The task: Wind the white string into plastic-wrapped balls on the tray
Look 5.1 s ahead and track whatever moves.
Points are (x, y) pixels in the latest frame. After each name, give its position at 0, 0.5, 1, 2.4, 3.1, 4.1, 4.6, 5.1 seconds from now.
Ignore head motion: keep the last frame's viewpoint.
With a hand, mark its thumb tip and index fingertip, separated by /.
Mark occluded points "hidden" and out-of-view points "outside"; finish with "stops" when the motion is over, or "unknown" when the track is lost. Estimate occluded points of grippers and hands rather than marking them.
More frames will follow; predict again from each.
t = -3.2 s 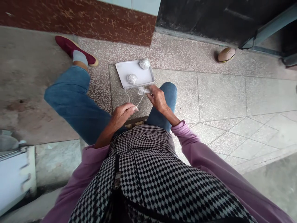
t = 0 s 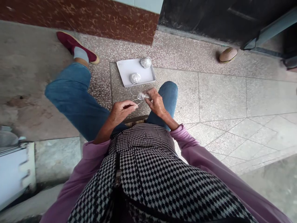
small white string bundle: (142, 97) (142, 94) (139, 117) (141, 104) (137, 112) (145, 95) (142, 95) (141, 111)
right hand: (141, 98)/(142, 96) (139, 96)/(142, 93) (140, 117)/(141, 113) (139, 105)/(136, 103) (137, 117)/(140, 110) (141, 99)/(143, 95) (138, 100)/(144, 97) (141, 113)/(140, 110)

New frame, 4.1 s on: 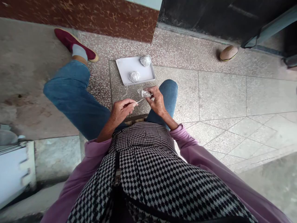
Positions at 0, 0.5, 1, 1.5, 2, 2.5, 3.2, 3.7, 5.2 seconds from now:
small white string bundle: (145, 94) (142, 94) (141, 109) (137, 99) (139, 112) (142, 98) (143, 98) (144, 109) (139, 110)
left hand: (137, 104)/(136, 107) (142, 109)/(141, 111) (136, 107)/(136, 109) (141, 107)/(136, 110) (137, 108)/(134, 109) (141, 109)/(139, 111) (141, 110)/(140, 112) (140, 109)/(139, 111) (137, 104)/(136, 107)
right hand: (141, 97)/(143, 94) (138, 98)/(144, 96) (141, 112)/(141, 109) (134, 104)/(142, 99) (141, 114)/(140, 109) (140, 103)/(144, 99) (140, 101)/(147, 99) (145, 111)/(148, 105) (141, 114)/(144, 107)

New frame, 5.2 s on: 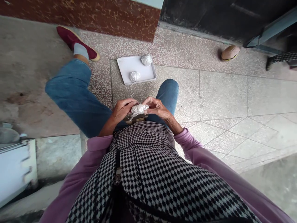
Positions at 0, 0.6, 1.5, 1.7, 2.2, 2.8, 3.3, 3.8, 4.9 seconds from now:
small white string bundle: (140, 109) (140, 112) (144, 100) (140, 113) (143, 102) (142, 96) (138, 114) (140, 99) (141, 112)
left hand: (137, 103)/(137, 106) (139, 107)/(138, 111) (139, 108)/(140, 112) (136, 105)/(136, 109) (137, 108)/(139, 110) (139, 106)/(140, 110) (137, 105)/(136, 107) (138, 107)/(139, 110) (140, 108)/(137, 110)
right hand: (141, 114)/(144, 106) (143, 112)/(143, 109) (145, 104)/(147, 100) (142, 116)/(144, 110) (143, 105)/(144, 101) (141, 98)/(146, 95) (140, 116)/(143, 110) (142, 103)/(145, 99) (142, 115)/(143, 108)

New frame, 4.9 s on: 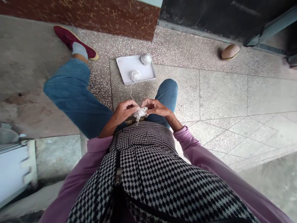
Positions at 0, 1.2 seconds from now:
left hand: (139, 108)/(136, 110) (137, 103)/(130, 107)
right hand: (142, 115)/(143, 108) (131, 116)/(133, 107)

